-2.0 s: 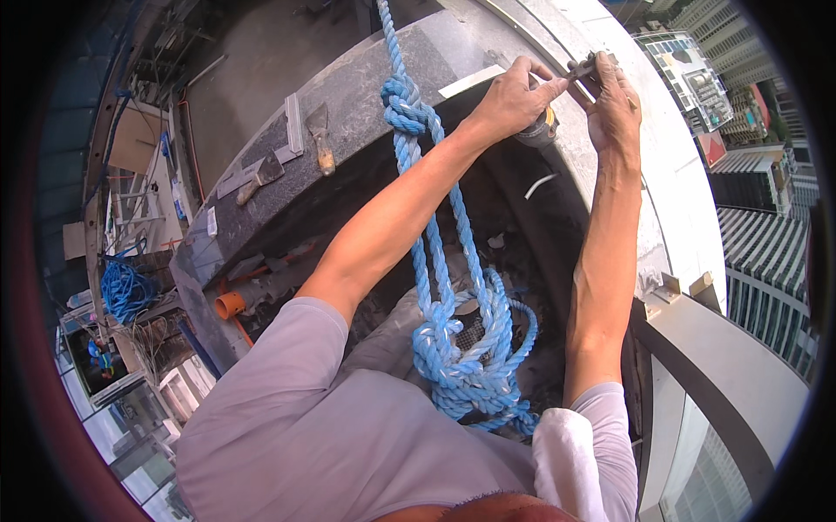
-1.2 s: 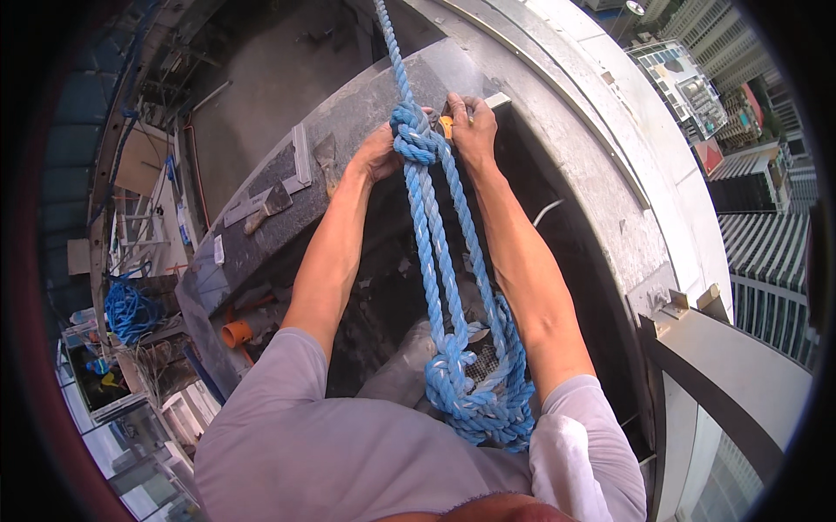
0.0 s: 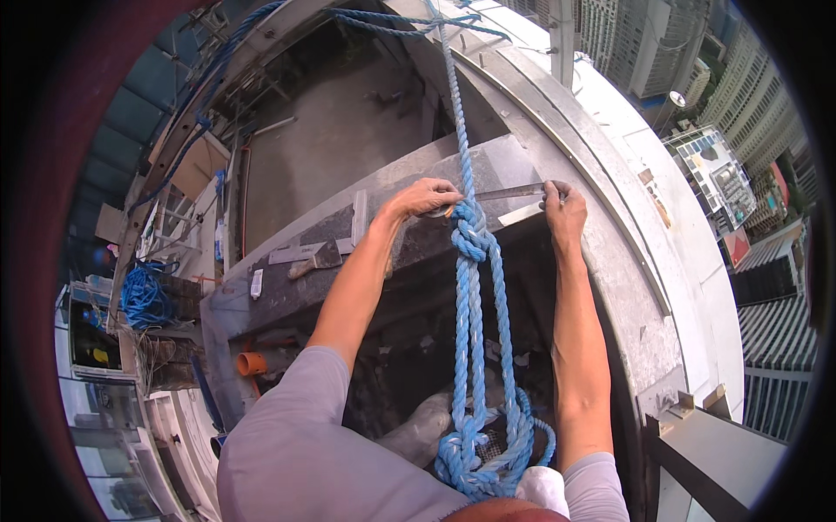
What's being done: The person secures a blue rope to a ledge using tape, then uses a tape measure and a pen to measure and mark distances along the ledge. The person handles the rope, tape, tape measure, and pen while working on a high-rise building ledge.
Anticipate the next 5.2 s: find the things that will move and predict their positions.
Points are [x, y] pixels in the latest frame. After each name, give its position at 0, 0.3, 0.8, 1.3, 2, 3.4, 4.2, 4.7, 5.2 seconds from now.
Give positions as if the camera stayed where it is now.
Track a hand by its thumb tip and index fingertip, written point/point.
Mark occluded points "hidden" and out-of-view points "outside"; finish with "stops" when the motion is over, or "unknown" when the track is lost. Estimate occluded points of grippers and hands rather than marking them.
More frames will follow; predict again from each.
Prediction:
yellow and black tape measure: [439, 209] [424, 247] [421, 246] [422, 238] [425, 238] [388, 263] [400, 265] [400, 264] [422, 253]
dark pencil with gold end: [562, 197] [555, 185] [595, 206] [594, 211] [579, 194] stops
left hand: [463, 194]/[461, 201] [434, 226]/[435, 231] [437, 225]/[438, 232] [439, 217]/[441, 222] [444, 217]/[438, 215] [415, 237]/[407, 248] [425, 240]/[414, 248] [431, 236]/[415, 250] [443, 225]/[436, 229]
right hand: [548, 183]/[551, 185] [539, 179]/[541, 181] [583, 200]/[584, 197] [583, 206]/[582, 200] [564, 189]/[569, 186] [549, 192]/[565, 185] [556, 188]/[566, 189] [552, 192]/[565, 192] [551, 193]/[562, 189]

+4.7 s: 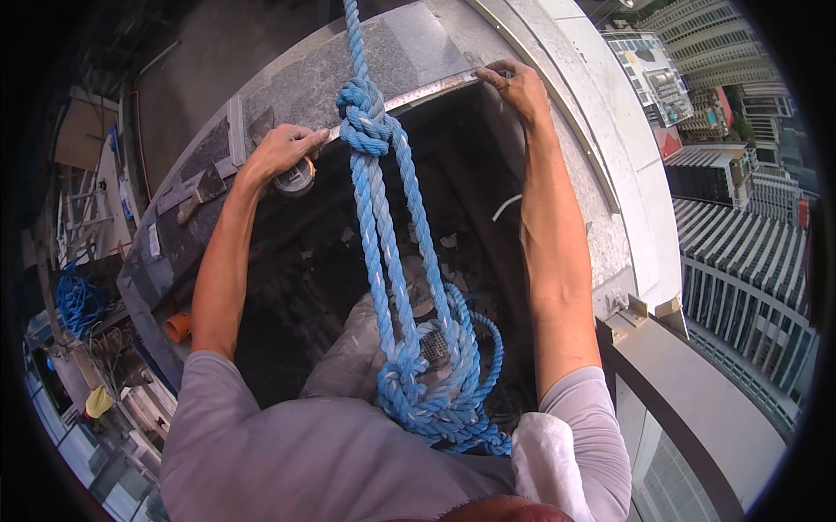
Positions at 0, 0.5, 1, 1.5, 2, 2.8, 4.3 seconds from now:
yellow and black tape measure: [294, 175] [319, 156] [318, 152] stops
left hand: [326, 134]/[310, 155] [340, 119]/[333, 124] [345, 119]/[340, 118] [344, 119]/[342, 118] [348, 118]/[347, 115] [347, 120]/[336, 118] [346, 123]/[331, 122]

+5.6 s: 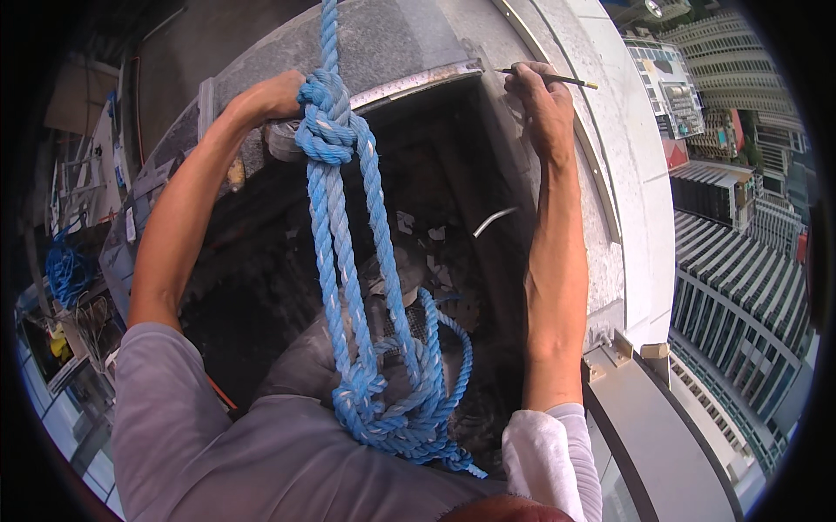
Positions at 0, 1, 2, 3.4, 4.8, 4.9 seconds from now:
yellow and black tape measure: [285, 140] [286, 136] [295, 130] [461, 365] [484, 396] [482, 395]
dark pencil with gold end: [549, 77] [528, 93] [488, 50] [494, 391] [506, 417] [505, 417]
left hand: [320, 109]/[314, 105] [328, 107]/[311, 105] [323, 104]/[312, 102] [435, 307]/[447, 293] [465, 365]/[474, 355] [465, 365]/[474, 355]
right hand: [521, 66]/[517, 67] [501, 73]/[498, 53] [473, 42]/[461, 29] [447, 393]/[460, 327] [475, 417]/[489, 375] [473, 417]/[488, 376]

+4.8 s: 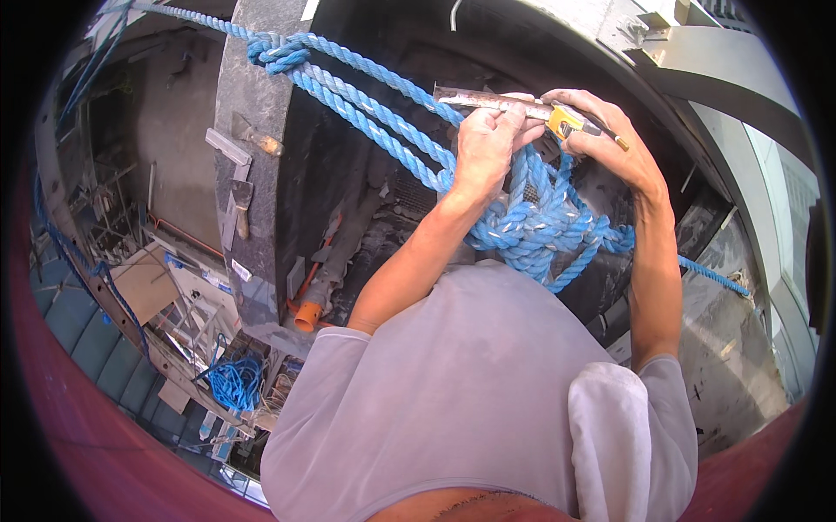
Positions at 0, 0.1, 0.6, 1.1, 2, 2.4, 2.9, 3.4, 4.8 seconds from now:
yellow and black tape measure: [566, 123] [564, 124] [572, 134] [572, 141] [577, 142] [577, 138] [580, 134] [564, 150] [213, 358]
dark pencil with gold end: [602, 128] [601, 129] [609, 146] [608, 151] [611, 152] [611, 145] [615, 144] [611, 137] [213, 361]
left hand: [519, 103]/[529, 99] [519, 103]/[529, 100] [535, 113]/[544, 115] [536, 115]/[548, 123] [540, 124]/[553, 125] [537, 121]/[552, 122] [539, 119]/[552, 118] [539, 152]/[537, 142] [277, 385]/[270, 376]
right hand: [573, 145]/[553, 102] [572, 146]/[552, 104] [571, 157]/[561, 111] [569, 158]/[562, 121] [572, 155]/[565, 121] [572, 150]/[562, 120] [574, 145]/[566, 115] [567, 110]/[553, 107] [221, 356]/[204, 361]

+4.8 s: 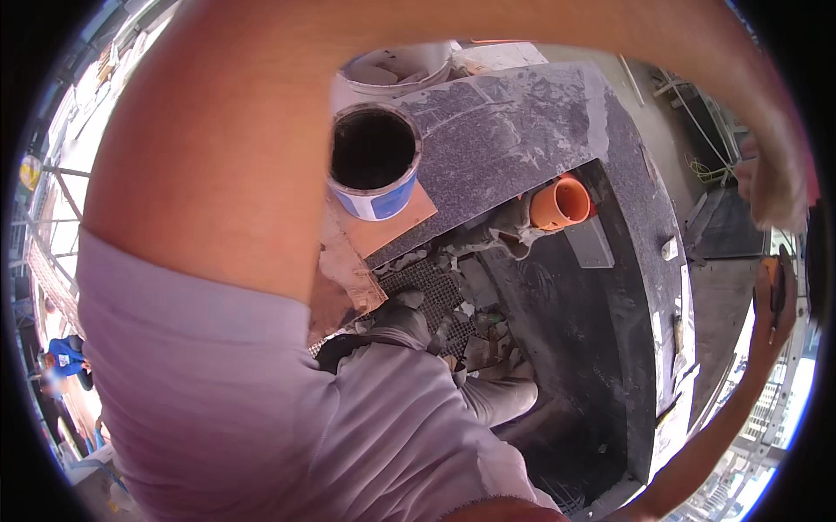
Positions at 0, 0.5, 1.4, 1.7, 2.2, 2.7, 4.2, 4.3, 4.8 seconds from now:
yellow and black tape measure: [771, 281] [579, 61] [408, 76] [390, 86] hidden hidden hidden hidden hidden
dark pencil with gold end: [776, 311] [608, 76] hidden hidden hidden hidden hidden hidden hidden
large blue and white paint can: [375, 162] [375, 162] [220, 163] [179, 280] [186, 319] [184, 332] [189, 294] [190, 295] [197, 293]
orange-handled paintbrush: hidden hidden [387, 96] [387, 96] [387, 96] [372, 69] [368, 101] stops
left hand: [734, 292]/[726, 267] [318, 38]/[336, 25] [253, 209]/[227, 172] [227, 309]/[186, 285] [238, 337]/[191, 324] [223, 348]/[200, 345] [236, 318]/[199, 301] [237, 319]/[200, 302] [245, 316]/[192, 301]
right hand: [762, 274]/[778, 253] [565, 74]/[569, 37] [412, 89]/[407, 77] [391, 97]/[391, 86] [345, 96]/[347, 100] [354, 74]/[351, 69] [387, 70]/[395, 73] [394, 71]/[400, 70] [396, 76]/[390, 76]

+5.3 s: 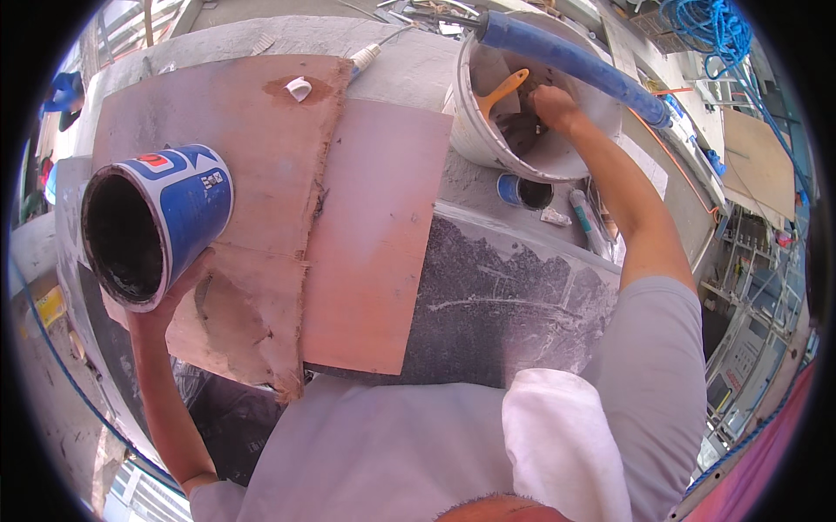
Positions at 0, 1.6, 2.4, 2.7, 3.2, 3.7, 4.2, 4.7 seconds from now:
yellow and black tape measure: hidden hidden outside outside outside outside outside [149, 440]
dark pencil with gold end: hidden hidden outside outside outside outside outside [136, 441]
right hand: [542, 107]/[539, 108] outside outside outside outside outside outside [143, 447]/[149, 438]

